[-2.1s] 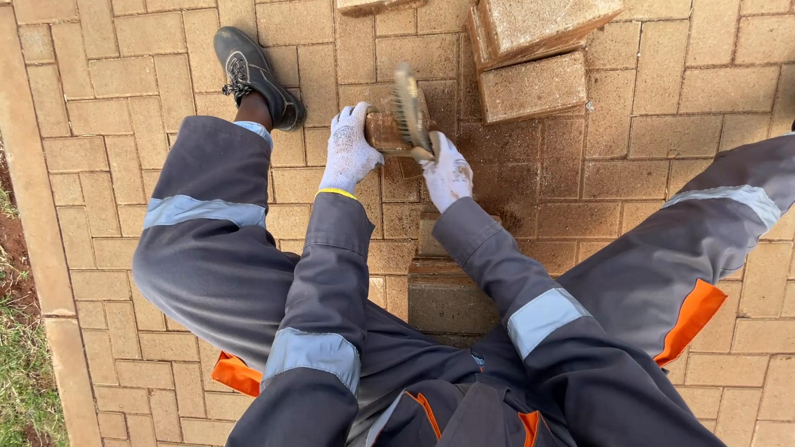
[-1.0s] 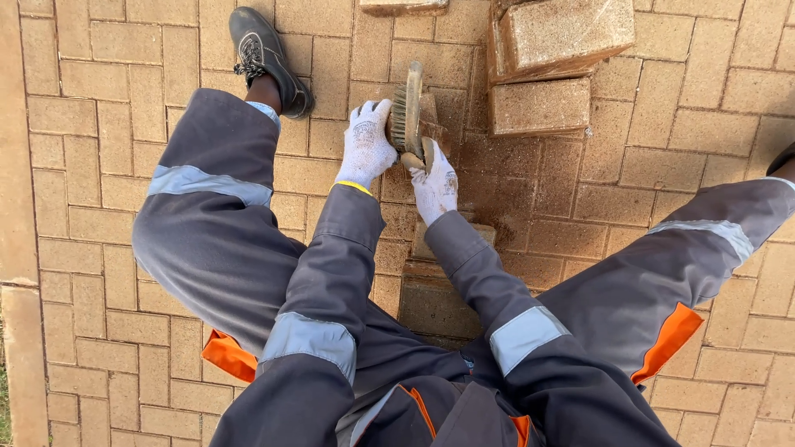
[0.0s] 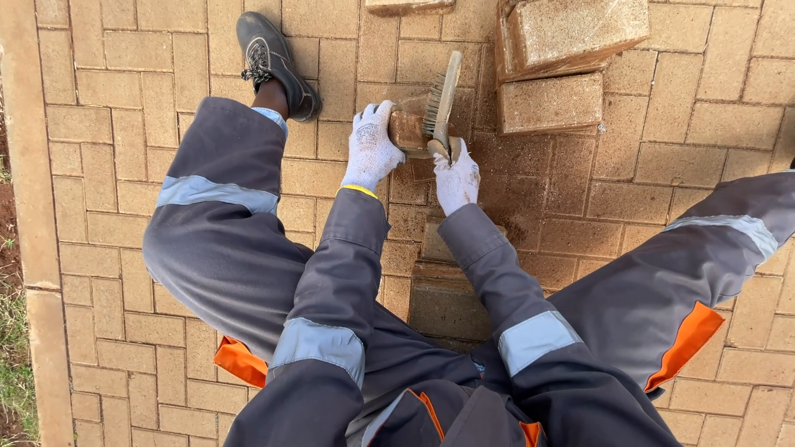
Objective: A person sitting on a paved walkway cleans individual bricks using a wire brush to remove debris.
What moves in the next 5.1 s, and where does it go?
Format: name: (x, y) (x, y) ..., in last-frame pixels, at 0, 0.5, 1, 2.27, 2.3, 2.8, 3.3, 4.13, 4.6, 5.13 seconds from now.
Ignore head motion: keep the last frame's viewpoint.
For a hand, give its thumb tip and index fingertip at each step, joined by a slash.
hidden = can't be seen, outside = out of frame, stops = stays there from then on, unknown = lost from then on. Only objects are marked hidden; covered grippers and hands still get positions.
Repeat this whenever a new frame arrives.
wire brush: (443, 106) (443, 105) (463, 111) (480, 135) (482, 129) (486, 147) (487, 125) (449, 102) (416, 113) (406, 115)
right hand: (435, 154)/(442, 146) (436, 152)/(442, 146) (459, 159)/(458, 151) (478, 165)/(485, 156) (483, 162)/(492, 156) (491, 182)/(502, 174) (487, 171)/(495, 164) (447, 158)/(451, 144) (447, 156)/(451, 158) (459, 146)/(449, 143)

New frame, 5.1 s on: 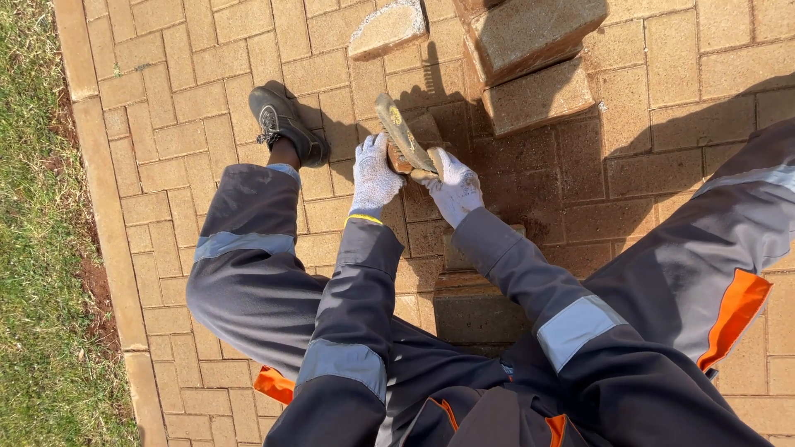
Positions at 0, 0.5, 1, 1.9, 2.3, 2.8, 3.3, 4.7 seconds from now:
wire brush: (405, 139) (414, 120) (426, 142) (418, 144) (454, 143) (450, 161) (453, 152) (426, 130)
dirty reddish-brown brick: (407, 158) (409, 158) (411, 158) (410, 149) (411, 161) (407, 184) (430, 188) (399, 172)
left hand: (402, 180)/(394, 142) (410, 179)/(393, 142) (403, 173)/(389, 131) (411, 166)/(389, 127) (403, 183)/(380, 142) (380, 171)/(383, 176) (431, 165)/(417, 171) (364, 153)/(369, 160)
right hand: (460, 157)/(451, 156) (448, 154)/(441, 149) (449, 168)/(458, 176) (441, 157)/(441, 160) (463, 183)/(475, 185) (444, 177)/(444, 172) (452, 176)/(452, 174) (448, 166)/(451, 151)

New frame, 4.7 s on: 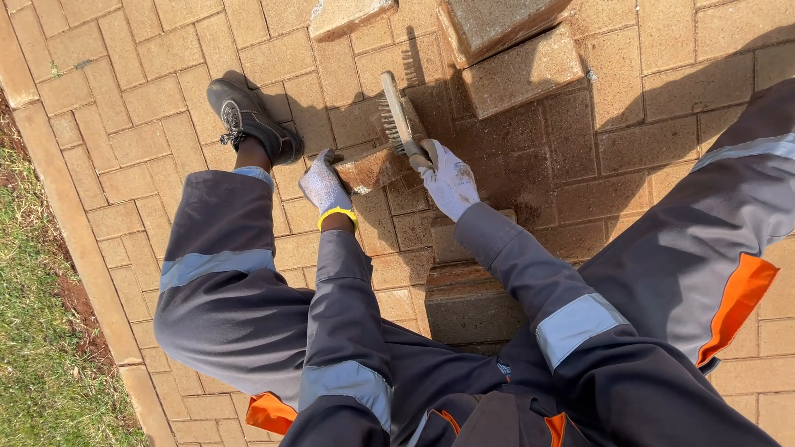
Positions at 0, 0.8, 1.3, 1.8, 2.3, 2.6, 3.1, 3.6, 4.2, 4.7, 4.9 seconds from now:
wire brush: (399, 122) (423, 115) (427, 124) (414, 128) (421, 129) (429, 126) (425, 130) (428, 129) (422, 144) (448, 145) (453, 142)
dirty reddish-brown brick: (374, 169) (379, 161) (380, 165) (376, 162) (383, 165) (382, 165) (383, 162) (379, 169) (380, 164) (392, 166) (406, 180)
left hand: (334, 152)/(340, 159) (335, 147)/(334, 155) (337, 147)/(332, 154) (337, 143)/(332, 151) (335, 145)/(330, 151) (332, 147)/(326, 154) (332, 144)/(330, 152) (326, 148)/(324, 156) (332, 144)/(333, 152) (339, 147)/(339, 157) (360, 152)/(369, 162)
right hand: (426, 159)/(428, 141) (434, 160)/(435, 151) (432, 166)/(439, 145) (425, 163)/(427, 141) (441, 169)/(444, 148) (465, 160)/(451, 153) (438, 167)/(438, 153) (449, 171)/(443, 160) (436, 179)/(434, 166) (480, 164)/(468, 160) (465, 165)/(462, 152)

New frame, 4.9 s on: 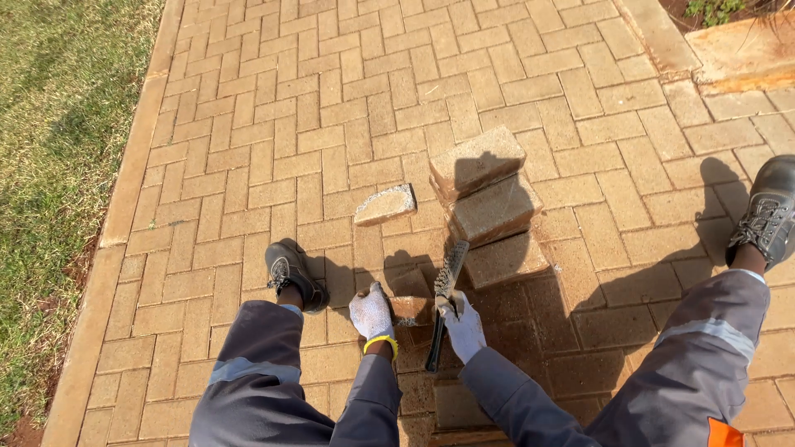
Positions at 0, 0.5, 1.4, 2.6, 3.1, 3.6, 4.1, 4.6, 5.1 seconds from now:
wire brush: (447, 283) (421, 263) (402, 280) (415, 244) (420, 245) (419, 249) (417, 252) (415, 248) (422, 237)
dirty reddish-brown brick: (410, 310) (397, 302) (412, 288) (420, 286) (418, 283) (411, 281) stops
left hand: (375, 286)/(381, 295) (400, 303)/(391, 274) (428, 311)/(404, 277) (429, 301)/(404, 273) (425, 296)/(404, 274) (421, 294)/(399, 274) stops
right hand: (457, 300)/(454, 292) (435, 293)/(443, 271) (428, 320)/(425, 289) (432, 283)/(434, 255) (436, 286)/(439, 258) (436, 293)/(438, 265) (436, 296)/(437, 268) (429, 287)/(434, 259) (433, 280)/(438, 252)

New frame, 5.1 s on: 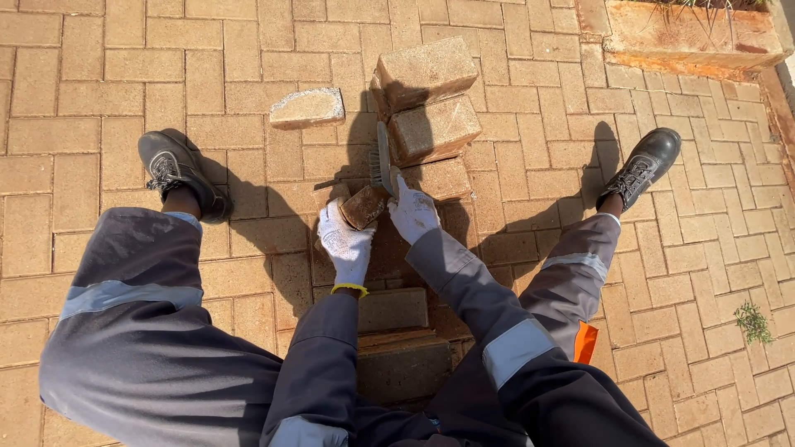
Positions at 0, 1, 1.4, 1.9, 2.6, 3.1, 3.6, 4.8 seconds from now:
wire brush: (384, 161) (349, 194) (393, 170) (379, 184) (384, 173) (398, 168) (373, 175) (388, 161)
left hand: (372, 224)/(347, 201) (375, 219)/(351, 200) (377, 221)/(351, 200) (348, 216)/(344, 199) (381, 226)/(350, 200) (383, 228)/(358, 203) (368, 220)/(344, 200) (380, 235)/(358, 196)
right hand: (389, 209)/(397, 181) (377, 231)/(375, 202) (406, 218)/(411, 187) (405, 223)/(392, 201) (402, 216)/(406, 190) (407, 207)/(411, 188) (398, 214)/(401, 191) (403, 202)/(406, 176)

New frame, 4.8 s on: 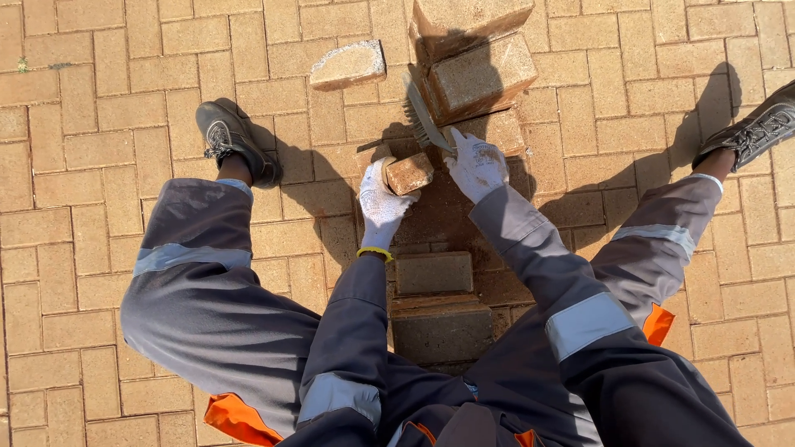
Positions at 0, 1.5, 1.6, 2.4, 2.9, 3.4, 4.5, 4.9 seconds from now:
wire brush: (426, 119) (421, 181) (412, 180) (424, 173) (413, 159) (401, 161) (401, 159) (416, 157)
dirty reddish-brown brick: (409, 174) (379, 172) (373, 172) (377, 186) stops
left hand: (419, 199)/(395, 159) (373, 192)/(357, 154) (371, 193)/(357, 160) (365, 207)/(353, 169) stops
right hand: (443, 164)/(446, 135) (424, 219)/(428, 200) (420, 217)/(422, 197) (425, 210)/(433, 192) (416, 198)/(425, 180) (408, 207)/(418, 185) (404, 196)/(416, 181) (414, 198)/(426, 178)

